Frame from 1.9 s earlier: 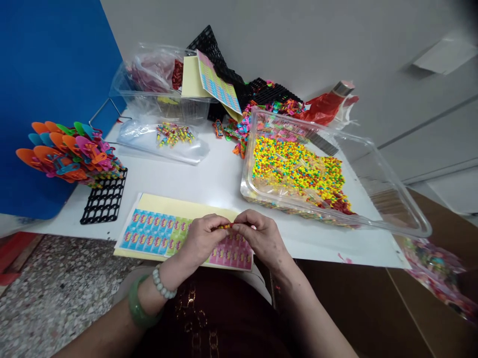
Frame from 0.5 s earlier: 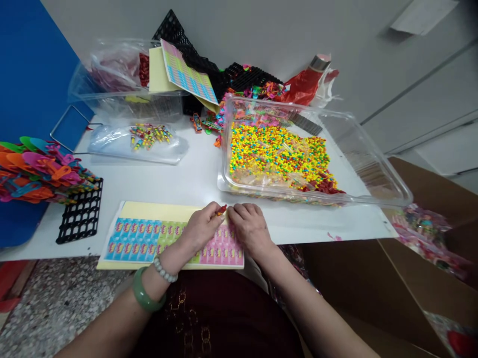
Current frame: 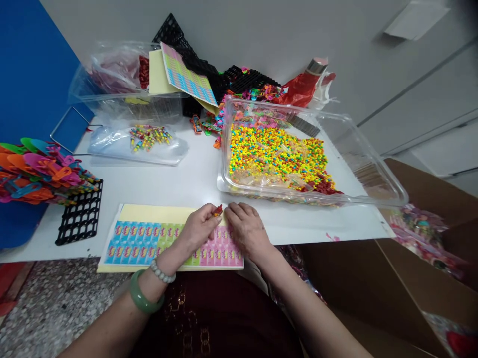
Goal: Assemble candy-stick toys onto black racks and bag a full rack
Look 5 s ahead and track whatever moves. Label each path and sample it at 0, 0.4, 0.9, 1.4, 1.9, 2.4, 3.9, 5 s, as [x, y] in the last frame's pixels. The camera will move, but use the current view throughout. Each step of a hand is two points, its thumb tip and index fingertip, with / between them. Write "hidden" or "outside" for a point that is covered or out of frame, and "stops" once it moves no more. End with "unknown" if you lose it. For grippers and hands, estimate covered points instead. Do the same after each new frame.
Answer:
candy tube with red cap: [217, 212] [217, 212] [222, 219] [223, 216] [219, 221] [226, 220] hidden hidden
small pink label sticker: hidden [251, 207] [222, 217] hidden hidden hidden hidden hidden
left hand: [221, 217]/[221, 218] [224, 217]/[222, 219] [229, 221]/[227, 217] [223, 211]/[225, 219] [219, 208]/[219, 216] [233, 225]/[229, 230] [233, 165]/[238, 168] [209, 163]/[213, 167]
right hand: [234, 221]/[224, 211] [255, 208]/[255, 209] [227, 215]/[236, 220] [225, 213]/[234, 219] [223, 213]/[229, 216] [230, 211]/[229, 207] [256, 165]/[246, 164] [243, 157]/[239, 157]

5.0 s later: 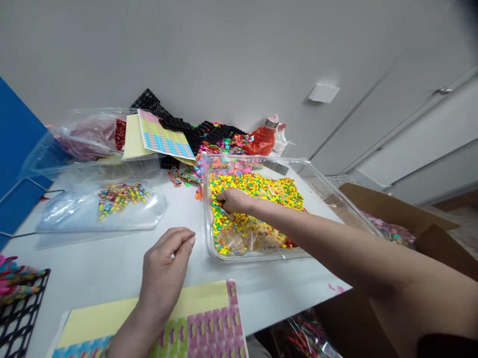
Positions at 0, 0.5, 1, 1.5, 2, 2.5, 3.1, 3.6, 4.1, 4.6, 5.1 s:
candy tube with red cap: hidden [234, 208] [244, 205] [236, 205] [200, 286] [188, 310] [186, 332] [195, 333] [205, 335] [200, 311] [216, 296]
small pink label sticker: [232, 291] [232, 291] [232, 291] [232, 291] [232, 291] [232, 291] [232, 291] [232, 291] [232, 291] [232, 291] [243, 289]
left hand: [193, 238]/[197, 240] [232, 221]/[234, 209] [257, 212]/[245, 205] [251, 213]/[244, 208] [213, 291]/[214, 277] [196, 318]/[205, 298] [196, 332]/[202, 334] [204, 347]/[206, 342] [211, 342]/[214, 333] [210, 319]/[208, 314] [223, 305]/[222, 301]
right hand: [228, 209]/[224, 210] [235, 212]/[240, 209] unknown

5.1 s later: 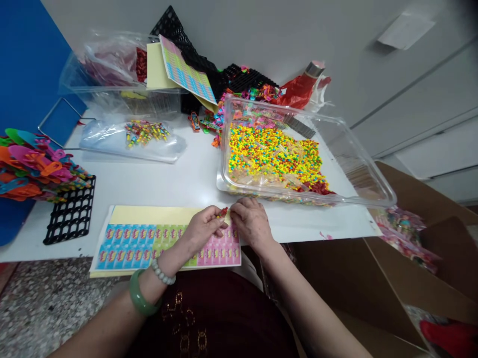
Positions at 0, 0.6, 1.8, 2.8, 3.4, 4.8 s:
small pink label sticker: [244, 215] [257, 211] hidden hidden hidden hidden
yellow-backed sheets of colorful stickers: [167, 240] [167, 240] [167, 240] [167, 240] [167, 240] [184, 229]
left hand: [226, 218]/[225, 218] [226, 218]/[226, 218] [224, 208]/[223, 210] [233, 221]/[230, 224] [228, 218]/[227, 226] unknown
right hand: [233, 212]/[231, 213] [258, 210]/[259, 211] [223, 215]/[231, 219] [231, 212]/[230, 205] [226, 210]/[221, 210] [262, 199]/[259, 204]

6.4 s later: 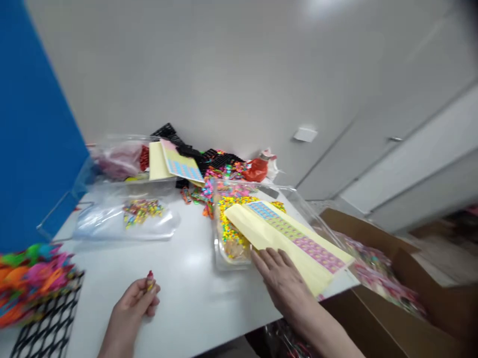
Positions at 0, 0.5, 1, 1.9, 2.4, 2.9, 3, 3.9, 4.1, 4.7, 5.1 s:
candy tube with red cap: [150, 283] [216, 240] [235, 246] hidden hidden [168, 256] [167, 256] [161, 270] [157, 280] [175, 307] [182, 306]
clear plastic bin of candy tubes: [269, 227] [273, 229] [282, 227] [270, 225] stops
handful of colorful toy skateboards: hidden hidden hidden [214, 175] [201, 211] [189, 247] [189, 247] [205, 268] [208, 267] [201, 261] [201, 261]
left hand: [158, 286]/[153, 287] [228, 243]/[225, 240] [245, 251]/[247, 247] unknown
right hand: [270, 273]/[251, 254] [265, 261]/[257, 259] [289, 272]/[271, 260] [211, 176]/[214, 174] [204, 194]/[206, 191] [183, 210]/[183, 212] [180, 207]/[179, 209] [205, 262]/[200, 260] [214, 297]/[205, 281] [179, 304]/[175, 312] [185, 305]/[181, 306]

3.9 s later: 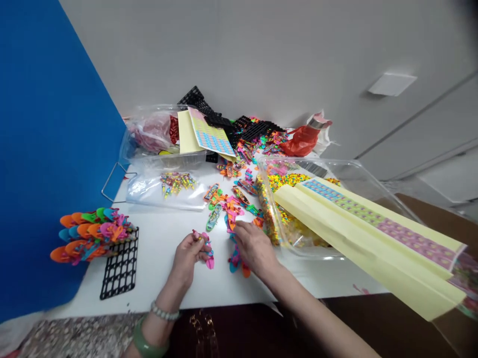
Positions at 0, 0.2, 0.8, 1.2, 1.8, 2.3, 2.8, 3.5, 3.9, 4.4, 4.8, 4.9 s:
candy tube with red cap: [196, 236] [194, 243] [211, 268] [216, 266] [207, 264] [220, 263] [216, 268] [214, 267] [212, 274] [199, 272] [184, 276] [181, 276]
pink toy skateboard with blue clip: [208, 252] [208, 252] [208, 252] [208, 252] [208, 252] [193, 258] [194, 256] [192, 257] [191, 258] [177, 261] [163, 265] [161, 265]
left hand: [206, 236]/[204, 239] [204, 245]/[201, 245] [220, 281]/[219, 280] [202, 267]/[201, 275] [202, 266]/[204, 275] [201, 258]/[203, 261] [202, 254]/[202, 257] [205, 256]/[203, 260] [203, 259]/[202, 263] [187, 258]/[185, 264] [158, 268]/[166, 273] [151, 271]/[162, 274]
right hand: [237, 235]/[232, 231] [244, 264]/[236, 249] [214, 266]/[210, 272] [218, 266]/[214, 265] [208, 266]/[204, 266] [219, 265]/[214, 263] [219, 268]/[215, 270] [214, 269]/[213, 273] [211, 273]/[212, 274] [199, 274]/[199, 276] [184, 276]/[183, 281] [182, 277]/[181, 281]

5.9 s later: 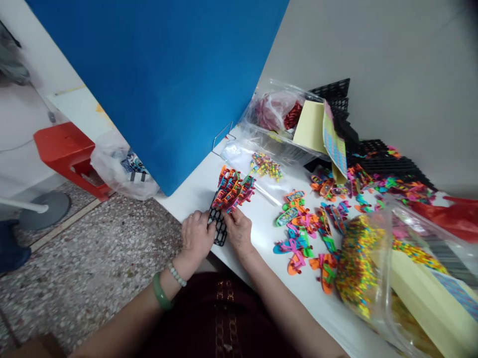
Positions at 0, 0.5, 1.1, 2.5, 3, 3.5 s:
black rack holding skateboard candy toys: [220, 217] [221, 217] [211, 216] [209, 188] stops
pink toy skateboard with blue clip: [233, 198] [230, 198] [218, 195] hidden hidden hidden
green toy skateboard: [285, 218] [285, 218] [285, 218] [285, 218] [277, 210] [266, 208]
left hand: [212, 221]/[208, 213] [212, 223]/[209, 214] [206, 215]/[202, 207] [273, 225]/[275, 224] [282, 218]/[281, 216] [265, 212]/[264, 216]
right hand: [227, 212]/[224, 215] [224, 212]/[224, 217] [214, 204]/[213, 205] [289, 260]/[285, 242] [302, 256]/[295, 242] [296, 239]/[288, 234]

